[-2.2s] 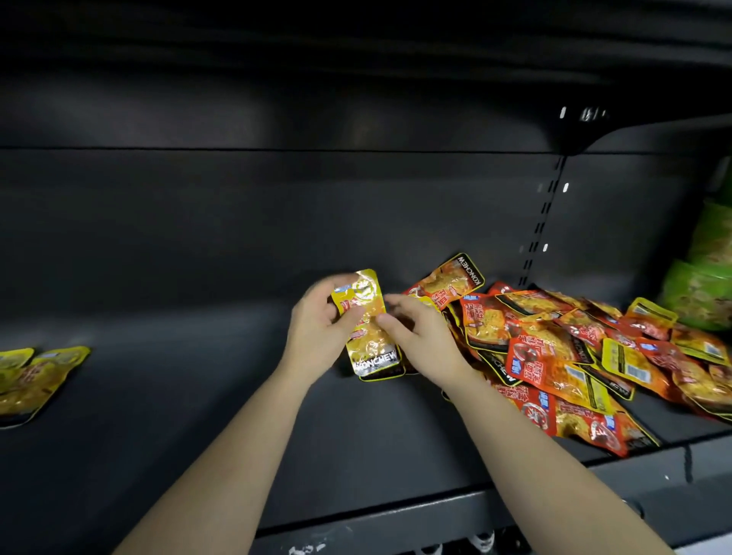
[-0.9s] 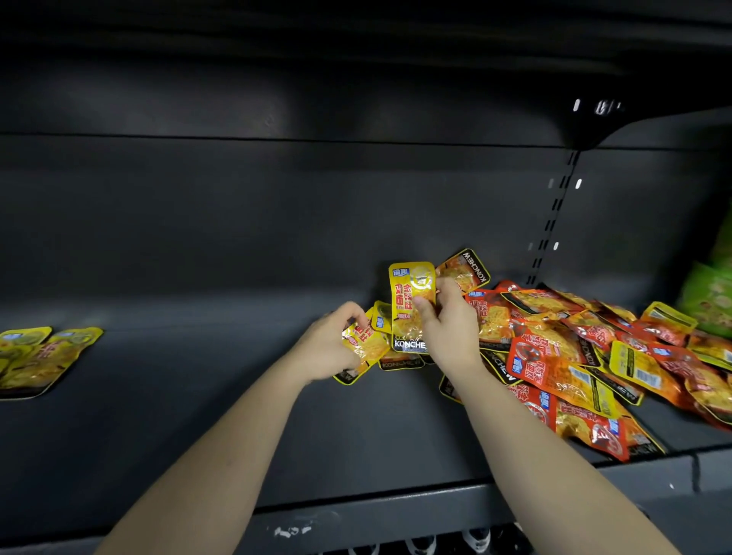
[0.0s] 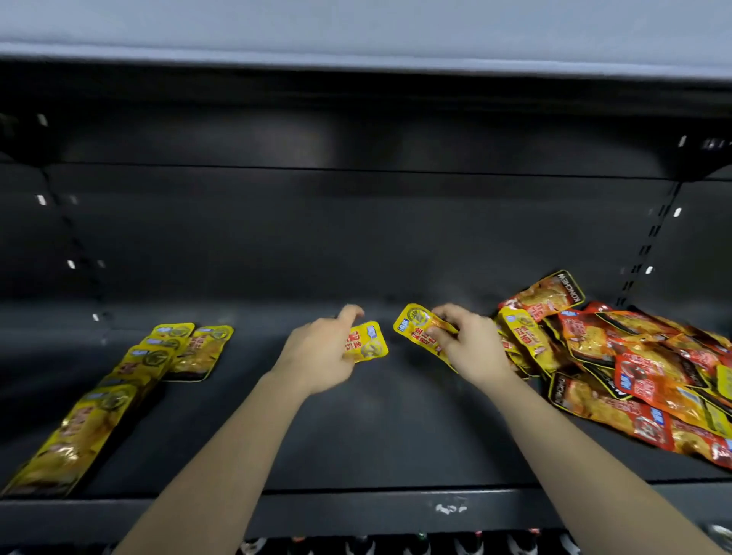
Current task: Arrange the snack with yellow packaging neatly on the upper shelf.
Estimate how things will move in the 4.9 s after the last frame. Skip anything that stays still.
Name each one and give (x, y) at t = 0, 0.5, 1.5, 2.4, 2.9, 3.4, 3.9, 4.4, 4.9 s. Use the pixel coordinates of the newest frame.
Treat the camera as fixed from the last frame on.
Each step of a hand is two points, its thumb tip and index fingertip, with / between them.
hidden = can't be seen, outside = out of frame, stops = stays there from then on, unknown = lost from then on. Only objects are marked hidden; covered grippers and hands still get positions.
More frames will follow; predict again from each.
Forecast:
yellow snack packet: (427, 334) (307, 334) (202, 365) (194, 364) (202, 338) stops
yellow snack packet: (358, 343) (206, 316) (125, 309) (128, 308) (138, 331) (163, 369) (167, 377) (169, 383) (166, 389)
left hand: (345, 350)/(359, 313) (213, 323)/(209, 316) (131, 312)/(137, 305) (132, 314)/(140, 305) (161, 329)/(157, 285) (182, 361)/(192, 318) (188, 365)/(197, 325) (189, 369)/(197, 321) (185, 374)/(198, 333)
right hand: (430, 330)/(429, 319) (308, 331)/(308, 322) (199, 353)/(220, 333) (196, 349)/(218, 324) (239, 336)/(241, 326) (241, 336)/(245, 327) (242, 343)/(233, 333) stops

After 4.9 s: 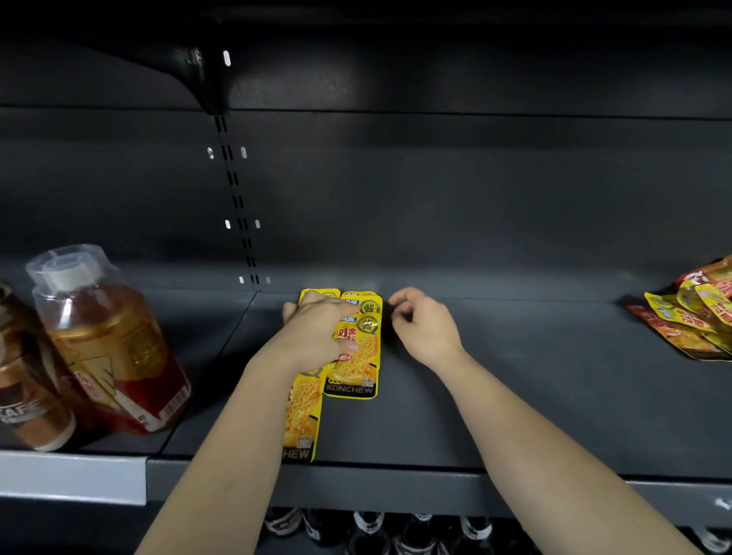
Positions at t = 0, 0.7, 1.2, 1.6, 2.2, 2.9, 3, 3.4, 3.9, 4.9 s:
yellow snack packet: (679, 315) (679, 315) (679, 315) (679, 315) (692, 318) outside outside outside outside (703, 299)
yellow snack packet: (715, 304) (715, 304) (715, 304) (715, 304) (715, 304) (715, 304) (715, 304) (715, 304) (719, 317) (600, 291)
left hand: (359, 342)/(361, 300) (416, 300)/(411, 282) (592, 310)/(585, 290) (683, 310)/(667, 295) (692, 296)/(669, 289) outside outside outside outside (617, 287)/(606, 276)
right hand: (402, 312)/(390, 303) (458, 323)/(448, 314) (629, 325)/(619, 308) outside/(723, 303) outside outside outside outside outside (699, 298)/(722, 310)

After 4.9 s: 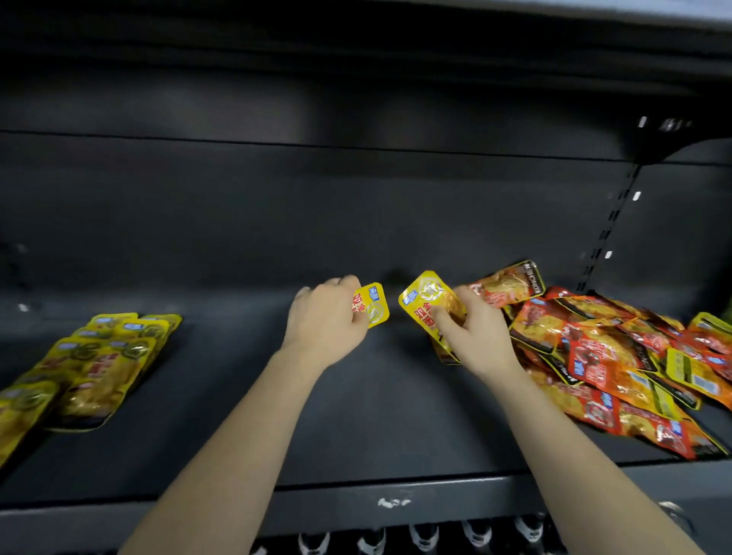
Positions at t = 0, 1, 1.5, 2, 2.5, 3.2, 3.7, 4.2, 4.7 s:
yellow snack packet: (435, 310) (155, 375) (94, 391) (101, 397) (91, 405) (100, 383) (107, 369) stops
yellow snack packet: (361, 306) (53, 328) (39, 334) (37, 336) (42, 337) (80, 410) (87, 426) (93, 433) (77, 414)
left hand: (358, 302)/(353, 291) (51, 311)/(38, 309) (27, 316)/(20, 315) (19, 316)/(14, 314) (22, 320)/(18, 319) (66, 369)/(44, 376) (77, 387)/(42, 390) (83, 392)/(51, 360) (196, 360)/(191, 345)
right hand: (434, 309)/(451, 319) (148, 350)/(159, 352) (92, 376)/(111, 367) (92, 386)/(134, 376) (80, 396)/(131, 367) (148, 374)/(155, 356) (144, 377)/(151, 362) (145, 376)/(151, 361) (239, 369)/(241, 359)

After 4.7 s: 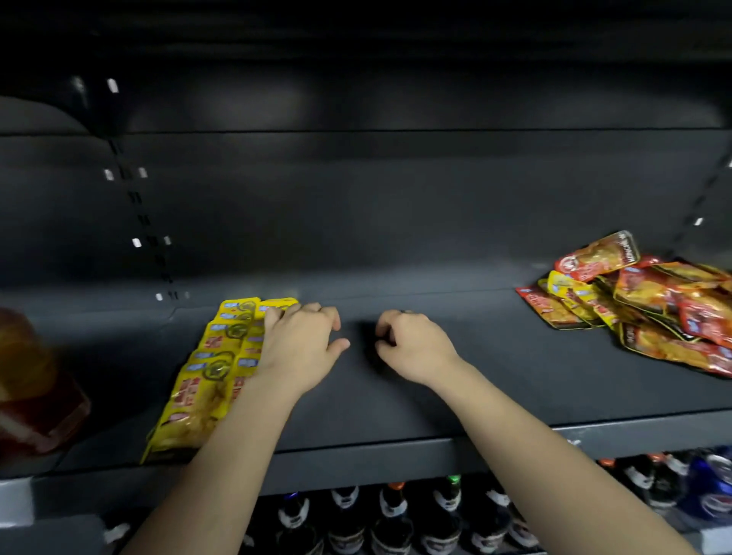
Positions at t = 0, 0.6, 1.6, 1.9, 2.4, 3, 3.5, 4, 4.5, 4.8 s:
yellow snack packet: (575, 295) hidden (584, 292) (602, 259) (637, 249) (650, 251) (642, 257) (512, 280) (405, 296) (359, 304)
yellow snack packet: hidden hidden (612, 307) (612, 307) (612, 307) (608, 304) (572, 287) (446, 282) (325, 277) (289, 274)
left hand: (349, 332)/(338, 320) (519, 294)/(512, 287) (564, 294)/(560, 289) (570, 264)/(576, 249) (589, 260)/(577, 267) (627, 317)/(587, 288) (568, 286)/(547, 255) (429, 283)/(435, 270) (317, 274)/(325, 264) (279, 271)/(288, 257)
right hand: (382, 340)/(377, 332) (560, 294)/(558, 294) (601, 288)/(596, 286) (602, 276)/(594, 260) (614, 262)/(627, 262) (625, 252)/(632, 266) (613, 260)/(618, 255) (500, 285)/(503, 276) (396, 293)/(405, 281) (356, 299)/(366, 280)

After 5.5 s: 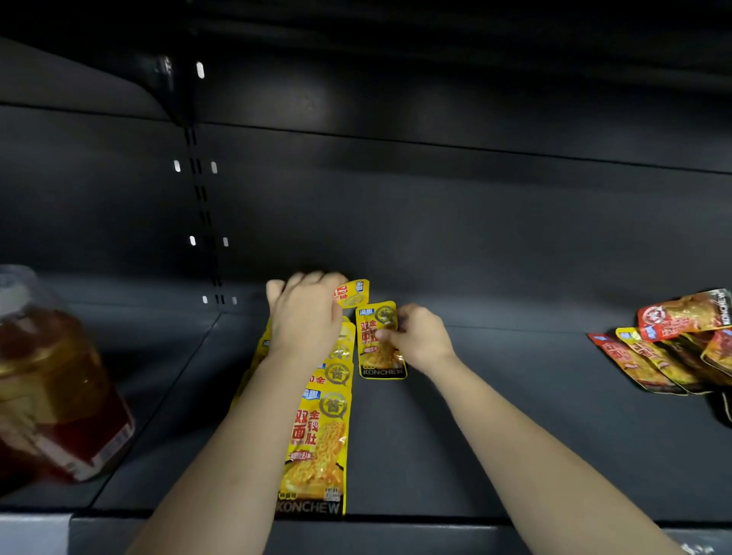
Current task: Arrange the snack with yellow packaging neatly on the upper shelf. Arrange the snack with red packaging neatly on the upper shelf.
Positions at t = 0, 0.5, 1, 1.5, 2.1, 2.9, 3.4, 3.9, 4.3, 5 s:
yellow snack packet: (380, 340) (374, 342) (378, 322) stops
yellow snack packet: (344, 294) (351, 290) (364, 304) (383, 353) (376, 366) stops
left hand: (325, 293)/(342, 274) (328, 291)/(345, 273) (364, 297)/(356, 245) (382, 340)/(384, 301) (375, 353)/(376, 311) (379, 328)/(382, 303) (500, 323)/(498, 306) (655, 342)/(650, 326) (699, 342)/(693, 327) (677, 350)/(655, 331)
right hand: (375, 332)/(388, 324) (369, 330)/(398, 318) (422, 328)/(427, 330) (427, 332)/(423, 330) (425, 332)/(421, 331) (431, 337)/(430, 337) (547, 343)/(539, 338) (677, 347)/(665, 339) (725, 348)/(710, 338) outside/(720, 338)

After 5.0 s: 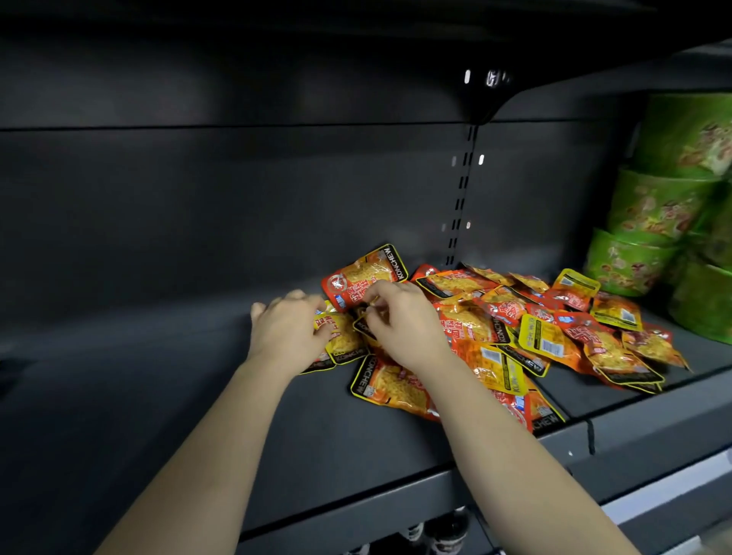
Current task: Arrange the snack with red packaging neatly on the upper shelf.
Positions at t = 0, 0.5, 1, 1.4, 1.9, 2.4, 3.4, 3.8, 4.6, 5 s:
red snack packet: (319, 362) (308, 348) (284, 317) (349, 295) (374, 282) (375, 283) (201, 334) (124, 369) (113, 375) (109, 390)
red snack packet: (398, 388) (398, 388) (398, 388) (398, 388) (405, 393) (359, 375) (86, 320) (49, 339) (54, 342) (77, 353)
left hand: (333, 319)/(324, 302) (322, 347)/(301, 304) (258, 313)/(288, 294) (339, 302)/(341, 289) (392, 397)/(368, 354) (337, 342)/(345, 339) (69, 321)/(55, 312) (11, 346)/outside (41, 345)/(50, 322) (64, 368)/(66, 343)
right hand: (370, 308)/(365, 298) (369, 310)/(365, 302) (369, 309)/(363, 304) (345, 303)/(357, 281) (371, 287)/(386, 277) (370, 288)/(385, 273) (210, 316)/(226, 305) (137, 355)/(157, 351) (130, 359)/(170, 332) (171, 329)/(193, 328)

